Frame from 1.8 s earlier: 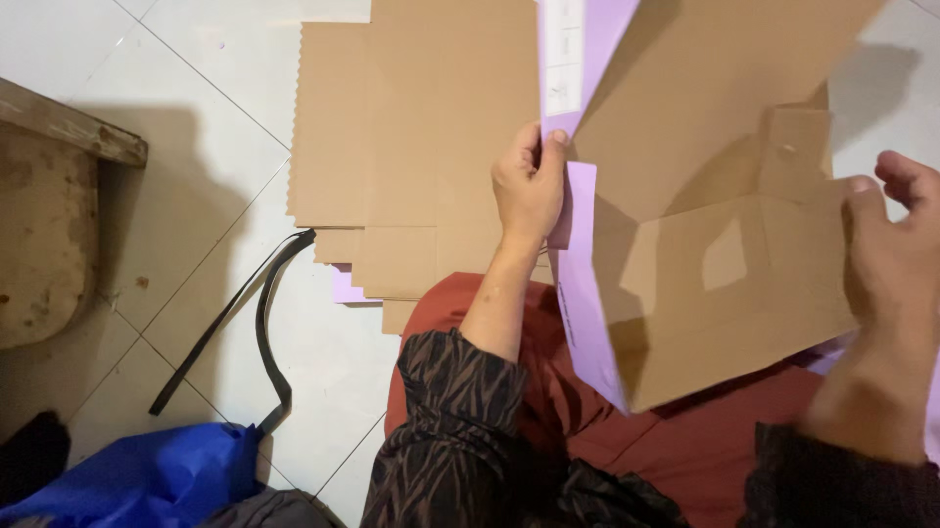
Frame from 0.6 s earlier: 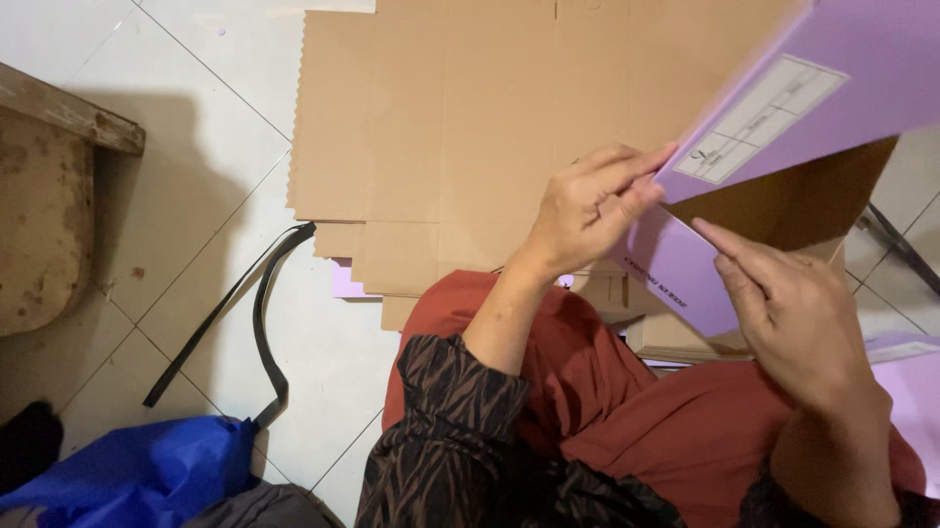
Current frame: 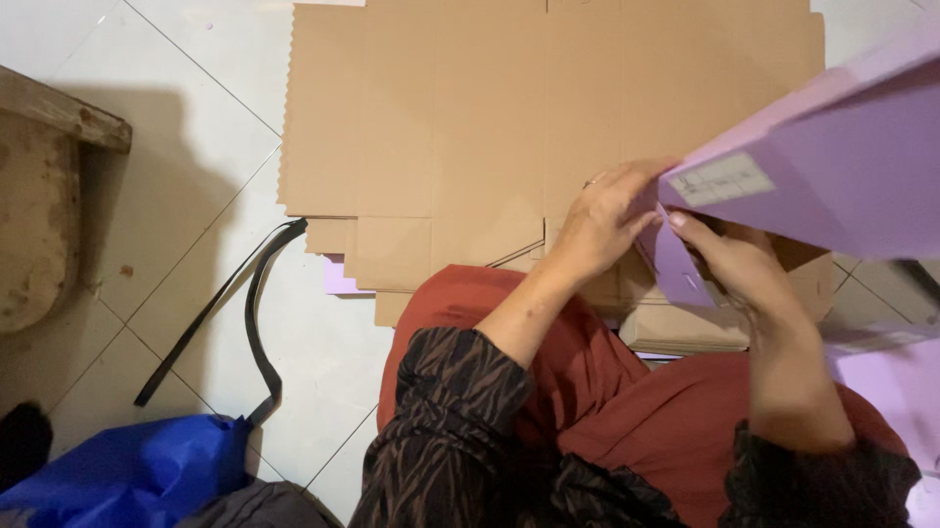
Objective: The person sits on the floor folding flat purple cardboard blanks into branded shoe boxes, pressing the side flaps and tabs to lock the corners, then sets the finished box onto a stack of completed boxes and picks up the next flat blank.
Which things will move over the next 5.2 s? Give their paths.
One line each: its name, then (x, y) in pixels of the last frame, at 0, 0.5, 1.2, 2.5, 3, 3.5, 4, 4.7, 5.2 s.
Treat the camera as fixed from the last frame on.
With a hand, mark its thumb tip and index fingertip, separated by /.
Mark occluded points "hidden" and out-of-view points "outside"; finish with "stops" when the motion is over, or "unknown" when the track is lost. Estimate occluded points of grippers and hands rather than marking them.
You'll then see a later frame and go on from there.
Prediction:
purple cardboard shoe box with brown interior: (786, 198) (793, 166) (792, 160) (790, 156) (791, 164) (794, 178) (803, 188) stops
left hand: (661, 218)/(671, 156) (666, 229)/(634, 216) (655, 212)/(632, 220) (648, 215)/(640, 237) (640, 222)/(632, 239) (647, 216)/(642, 229) (648, 222)/(635, 236) (645, 221)/(643, 223) (641, 222)/(642, 222)
right hand: (677, 215)/(678, 206) (675, 213)/(676, 242) (676, 209)/(675, 228) (670, 204)/(667, 198) (673, 207)/(670, 188) (670, 214)/(673, 206) (673, 203)/(671, 212) stops

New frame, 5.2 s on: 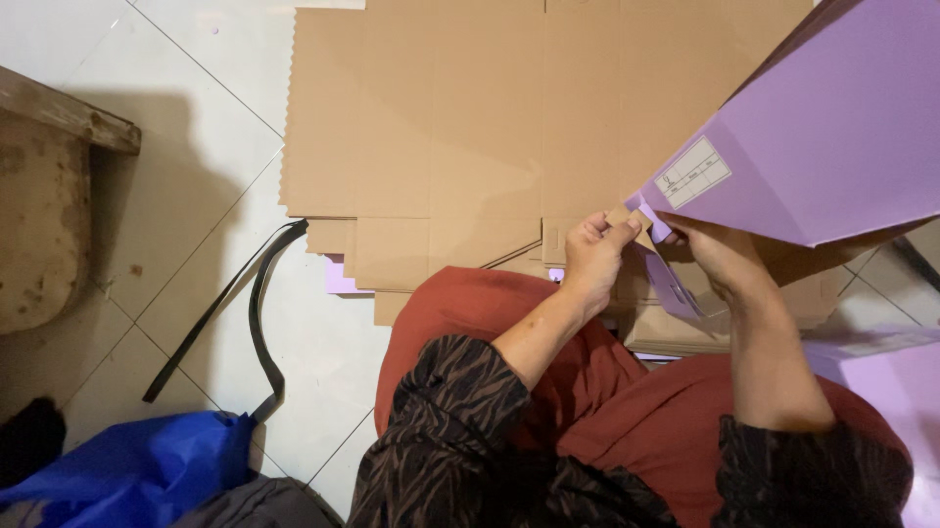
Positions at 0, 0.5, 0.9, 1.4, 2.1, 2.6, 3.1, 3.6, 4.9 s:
purple cardboard shoe box with brown interior: (796, 188) (801, 189) (798, 186) (797, 191) (812, 193) (815, 209) (816, 208) (806, 217) (795, 213)
left hand: (634, 222)/(635, 223) (635, 219)/(635, 222) (634, 213)/(627, 224) (635, 213)/(628, 229) (643, 227)/(638, 233) (630, 229)/(629, 242) (638, 222)/(636, 237) (637, 226)/(637, 243) (636, 230)/(625, 236)
right hand: (663, 204)/(661, 217) (663, 210)/(661, 221) (659, 209)/(667, 196) (664, 203)/(663, 207) (665, 225)/(671, 231) (660, 229)/(664, 239) (660, 237)/(664, 250) (674, 225)/(674, 218) (659, 226)/(665, 217)

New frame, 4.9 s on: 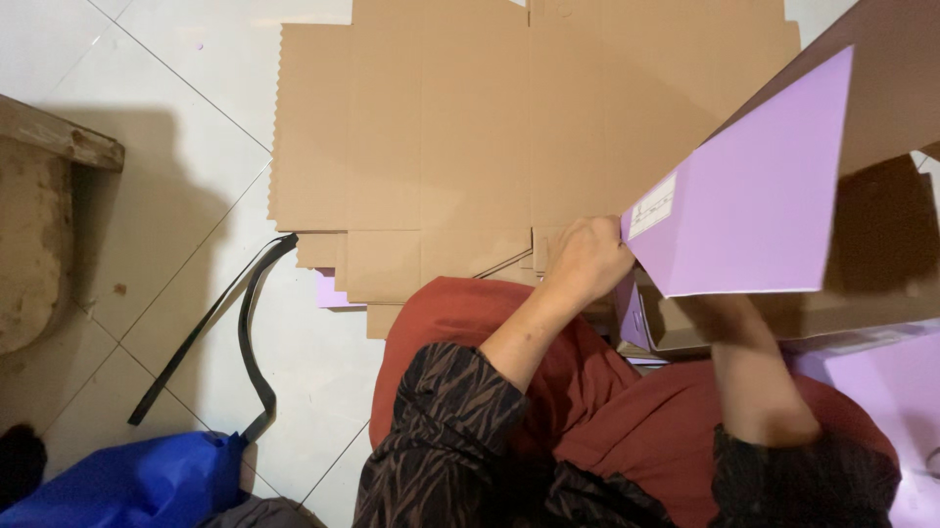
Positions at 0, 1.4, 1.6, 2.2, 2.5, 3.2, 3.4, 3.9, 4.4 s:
purple cardboard shoe box with brown interior: (786, 213) (787, 203) (785, 189) (782, 160) (796, 162) (635, 119) (557, 103) (529, 128) (534, 148)
left hand: (631, 234)/(620, 240) (631, 253)/(619, 242) (609, 234)/(609, 209) (630, 201)/(624, 198) (628, 212)/(628, 185) (516, 171)/(482, 134) (607, 196)/(615, 164) (622, 197)/(618, 180) (608, 210)/(607, 205)
right hand: (653, 230)/(658, 221) (628, 263)/(637, 246) (631, 253)/(639, 229) (628, 258)/(632, 244) (615, 260)/(630, 238) (750, 228)/(761, 211) (664, 244)/(674, 229) (603, 263)/(630, 240) (633, 233)/(636, 224)

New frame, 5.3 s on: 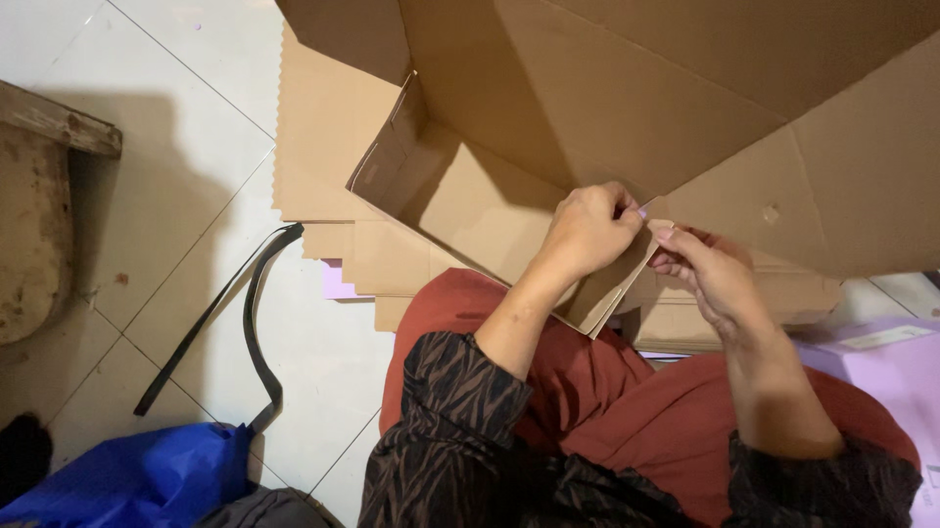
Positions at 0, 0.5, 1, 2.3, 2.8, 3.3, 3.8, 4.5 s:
purple cardboard shoe box with brown interior: (558, 154) (547, 150) (546, 150) (552, 141) stops
left hand: (636, 211)/(629, 210) (636, 207)/(630, 208) (623, 213)/(624, 211) (629, 215)/(629, 218) (626, 215)/(627, 214) (623, 226)/(628, 213) (625, 223)/(630, 216) (631, 219)/(636, 208)
right hand: (666, 232)/(652, 229) (646, 247)/(642, 248) (649, 247)/(645, 236) (645, 241)/(642, 235) (643, 240)/(642, 230) (644, 234)/(643, 224) (647, 239)/(639, 239) (650, 235)/(645, 236)

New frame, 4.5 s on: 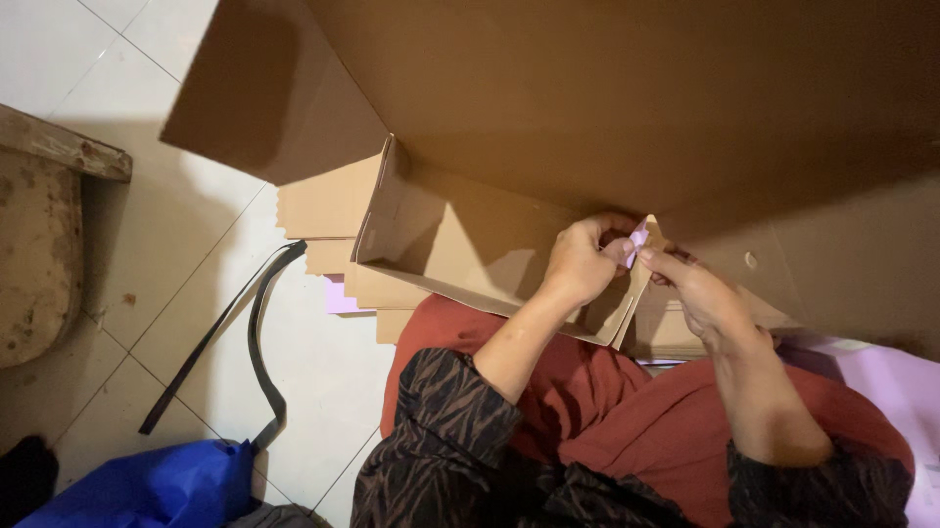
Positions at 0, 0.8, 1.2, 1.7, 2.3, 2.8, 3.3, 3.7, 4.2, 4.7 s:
left hand: (627, 241)/(632, 229) (642, 243)/(639, 226) (636, 248)/(629, 245) (637, 250)/(626, 245) (636, 252)/(623, 254) (636, 249)/(625, 247) (641, 251)/(626, 251) (643, 255)/(628, 248) (634, 250)/(627, 246) (627, 255)/(624, 251)
right hand: (647, 254)/(642, 254) (661, 242)/(643, 249) (649, 245)/(643, 267) (657, 248)/(646, 270) (655, 252)/(649, 277) (650, 251)/(640, 270) (660, 252)/(653, 275) (663, 255)/(654, 283) (655, 250)/(644, 271) (644, 262)/(632, 267)

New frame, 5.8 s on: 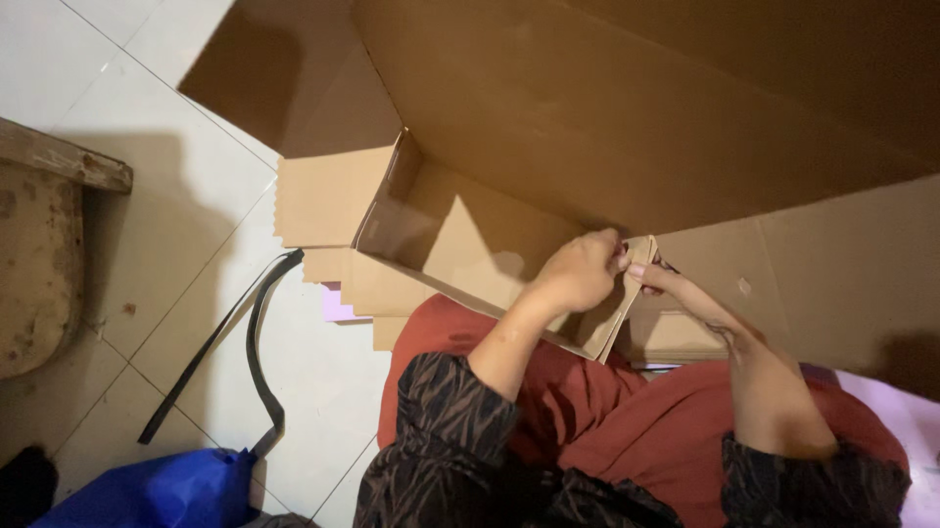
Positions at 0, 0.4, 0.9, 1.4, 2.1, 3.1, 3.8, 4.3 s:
purple cardboard shoe box with brown interior: (546, 169) (549, 165) (550, 168) (541, 169) (541, 166) (526, 166) (595, 120) (656, 132)
left hand: (618, 259)/(612, 255) (613, 255)/(608, 249) (626, 256)/(620, 244) (614, 255)/(607, 251) (614, 247)/(609, 243) (627, 294)/(607, 266) (656, 281)/(648, 239) (454, 143)/(440, 109)
right hand: (637, 268)/(632, 265) (638, 265)/(630, 262) (633, 260)/(631, 270) (632, 262)/(625, 274) (627, 260)/(618, 268) (629, 261)/(631, 279) (656, 238)/(631, 253) (784, 223)/(791, 202)

